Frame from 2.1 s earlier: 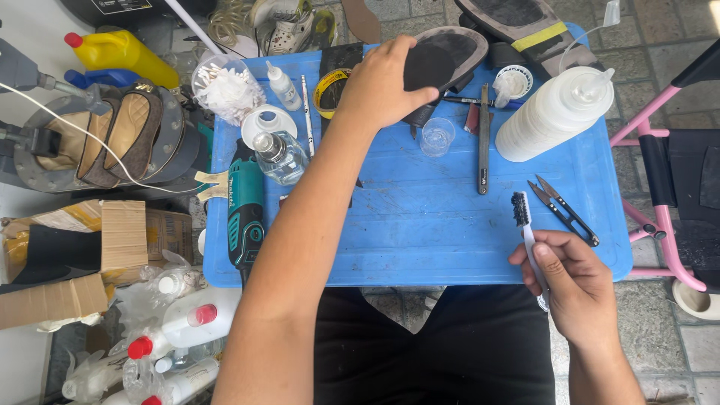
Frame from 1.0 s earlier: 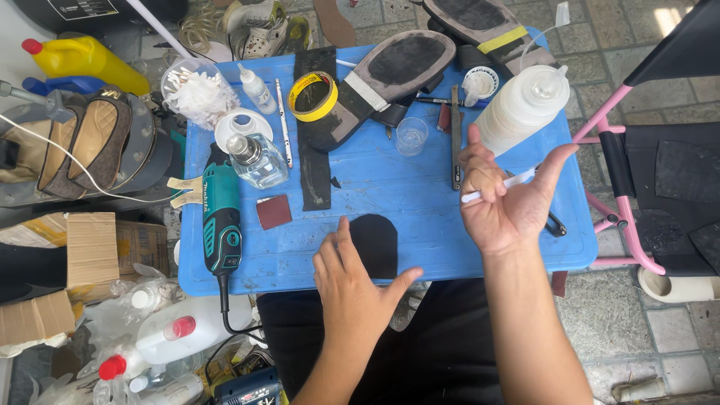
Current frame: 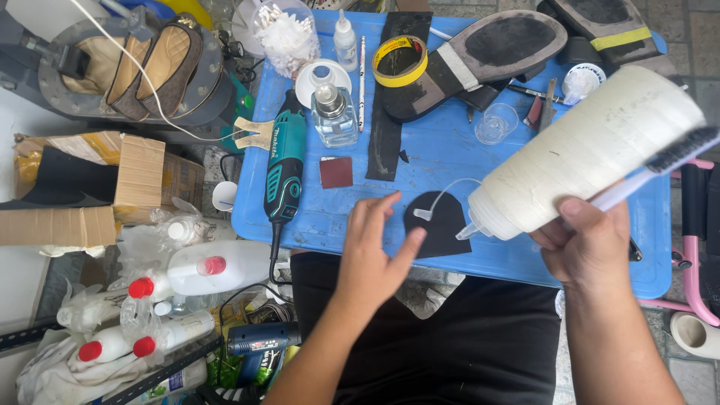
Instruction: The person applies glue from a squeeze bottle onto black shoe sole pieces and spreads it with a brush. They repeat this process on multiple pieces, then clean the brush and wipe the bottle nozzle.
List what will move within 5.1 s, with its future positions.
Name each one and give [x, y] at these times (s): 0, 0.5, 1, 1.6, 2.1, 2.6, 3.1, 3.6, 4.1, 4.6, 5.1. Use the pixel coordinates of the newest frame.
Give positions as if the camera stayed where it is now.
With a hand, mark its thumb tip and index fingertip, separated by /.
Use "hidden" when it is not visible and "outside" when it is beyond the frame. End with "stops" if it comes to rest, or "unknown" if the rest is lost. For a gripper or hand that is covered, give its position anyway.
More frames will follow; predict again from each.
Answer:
white toothbrush with black bristles: [630, 183] [558, 182] [533, 188] [525, 191] [524, 193] [505, 209] [508, 200] [514, 194] [504, 197] [511, 192] [515, 204]
large white glue squeeze bottle: [585, 152] [507, 157] [496, 161] [490, 163] [485, 166] [470, 176] [473, 173] [474, 169] [470, 164] [475, 163] [485, 170]
left hand: [422, 234]/[395, 193] [411, 211]/[413, 190] [402, 202]/[405, 185] [400, 202]/[402, 185] [399, 204]/[401, 187] [456, 229]/[444, 154] [460, 213]/[452, 157] [465, 208]/[450, 155] [468, 214]/[453, 133] [472, 211]/[459, 140] [459, 223]/[437, 137]
right hand: [564, 198]/[557, 169] [481, 213]/[487, 149] [460, 198]/[477, 152] [454, 200]/[476, 150] [448, 208]/[470, 154] [448, 228]/[462, 164] [452, 213]/[462, 165] [452, 208]/[468, 149] [452, 215]/[467, 147] [457, 206]/[472, 149] [461, 208]/[484, 149]

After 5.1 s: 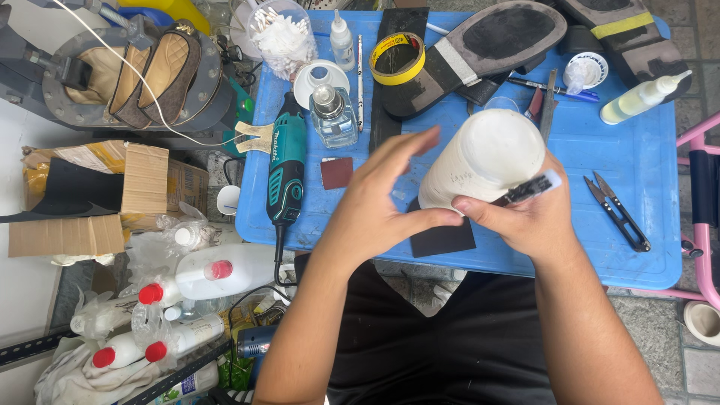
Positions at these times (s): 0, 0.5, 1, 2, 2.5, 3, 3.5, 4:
white toothbrush with black bristles: [512, 197] [511, 191] [553, 200] [551, 187] [602, 176] [565, 192] [673, 228] [681, 209]
large white glue squeeze bottle: [481, 163] [476, 163] [507, 164] [506, 158] [543, 162] [553, 143] [628, 84] [610, 106]
left hand: [456, 218]/[430, 131] [398, 217]/[385, 206] [381, 215]/[373, 217] [375, 212]/[366, 215] [374, 216]/[366, 216] [565, 192]/[528, 121] [640, 124]/[617, 67] [559, 154]/[564, 53]
right hand: [457, 203]/[479, 143] [450, 192]/[471, 146] [481, 192]/[507, 152] [486, 179]/[512, 149] [575, 149]/[548, 152] [626, 141]/[557, 133] [654, 227]/[644, 211] [618, 207]/[666, 197]

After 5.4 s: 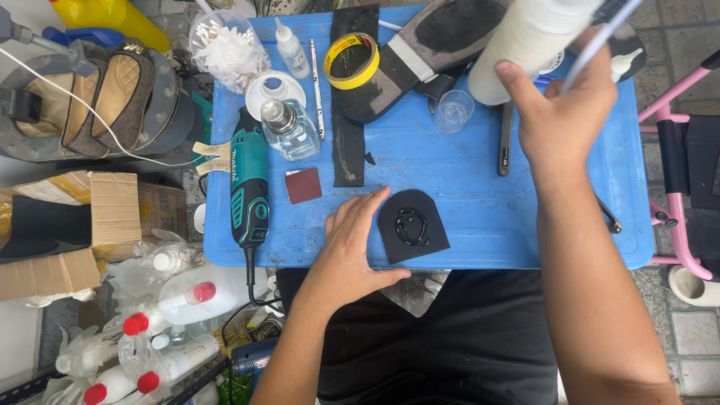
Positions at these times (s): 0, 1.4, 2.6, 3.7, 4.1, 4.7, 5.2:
black rubber heel sole piece: [412, 226] [413, 230] [422, 228] [438, 235] [434, 235] [433, 237] [439, 238]
white toothbrush with black bristles: [589, 52] [649, 152] [466, 212] [493, 223] [474, 229] [485, 218] [494, 224]
large white glue squeeze bottle: [531, 39] [577, 90] stops
left hand: [408, 280]/[385, 189] [414, 274]/[392, 189] [430, 269]/[390, 191] [433, 278]/[436, 161] [445, 277]/[414, 168] [445, 279]/[410, 174] [469, 265]/[398, 196]
right hand: [504, 66]/[563, 23] [622, 169]/[635, 160] [461, 222]/[468, 220] [490, 230]/[498, 227] [476, 238]/[484, 236] [484, 227]/[493, 225] [489, 232]/[496, 232]

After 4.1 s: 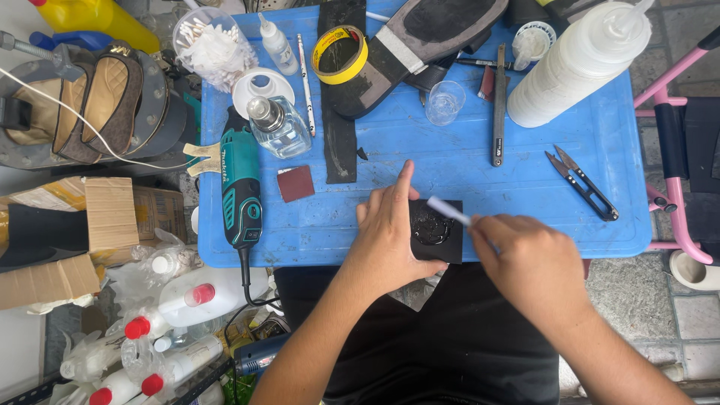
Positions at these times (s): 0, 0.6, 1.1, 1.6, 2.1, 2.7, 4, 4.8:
black rubber heel sole piece: [432, 231] [430, 232] [436, 233] [432, 232] [429, 230] [417, 236] [392, 228] [395, 234]
white toothbrush with black bristles: [471, 223] [483, 212] [492, 217] [496, 221] [487, 234] [472, 223] [434, 240] [454, 210]
left hand: [444, 273]/[407, 162] [444, 274]/[404, 168] [468, 259]/[392, 193] [480, 259]/[380, 197] [408, 267]/[438, 166] [425, 284]/[390, 183] [388, 285]/[382, 187] [389, 274]/[373, 199]
right hand: [474, 232]/[482, 230] [482, 221]/[491, 219] [487, 226]/[495, 226] [496, 227]/[502, 222] [493, 245]/[500, 237] [465, 242]/[473, 240] [437, 250]/[444, 245] [448, 222]/[456, 221]

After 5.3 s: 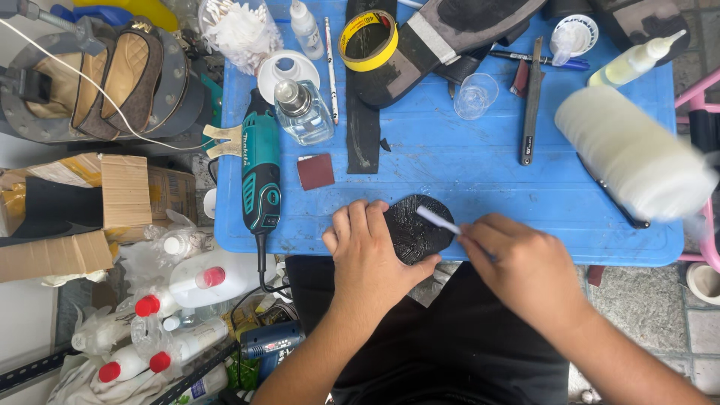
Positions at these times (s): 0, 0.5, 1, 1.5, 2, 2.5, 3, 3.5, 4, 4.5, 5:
white toothbrush with black bristles: [460, 232] [464, 230] [458, 240] [488, 233] [475, 230] [443, 256] [483, 236] [487, 253] [457, 272] [487, 239] [462, 262]
left hand: [435, 261]/[381, 205] [439, 247]/[371, 210] [408, 281]/[400, 180] [410, 263]/[428, 186] [444, 262]/[398, 196] [449, 263]/[385, 186] [448, 262]/[377, 199] [459, 278]/[389, 193] [408, 276]/[456, 196] [438, 269]/[398, 192] [429, 269]/[378, 204]
right hand: [467, 239]/[473, 234] [472, 235]/[480, 230] [461, 251]/[468, 244] [482, 243]/[489, 238] [472, 240]/[482, 239] [449, 267]/[453, 256] [480, 256]/[482, 243] [494, 269]/[496, 255] [466, 288]/[467, 274] [490, 252]/[493, 242] [470, 273]/[472, 261]

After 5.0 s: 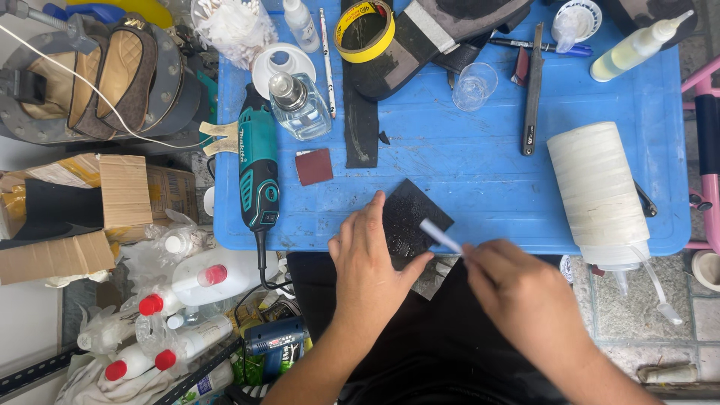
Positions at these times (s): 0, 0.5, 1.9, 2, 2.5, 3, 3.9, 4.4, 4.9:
black rubber heel sole piece: [412, 222] [415, 230] hidden hidden hidden [389, 209] [391, 198] [391, 213] [394, 219]
white toothbrush with black bristles: [464, 252] [497, 223] [507, 215] [514, 204] [508, 195] [483, 214] [435, 194] [476, 209] [477, 202]
left hand: [430, 260]/[377, 195] [456, 264]/[374, 200] [397, 235]/[386, 232] [399, 236]/[386, 233] [366, 296]/[363, 295] [422, 239]/[341, 178] [430, 226]/[353, 182] [389, 257]/[392, 160] [413, 252]/[366, 181]
right hand: [472, 263]/[474, 251] [499, 236]/[503, 222] [512, 237]/[498, 207] [519, 234]/[504, 201] [513, 221]/[501, 194] [491, 227]/[490, 203] [443, 208]/[442, 196] [481, 226]/[482, 212] [479, 220]/[477, 208]

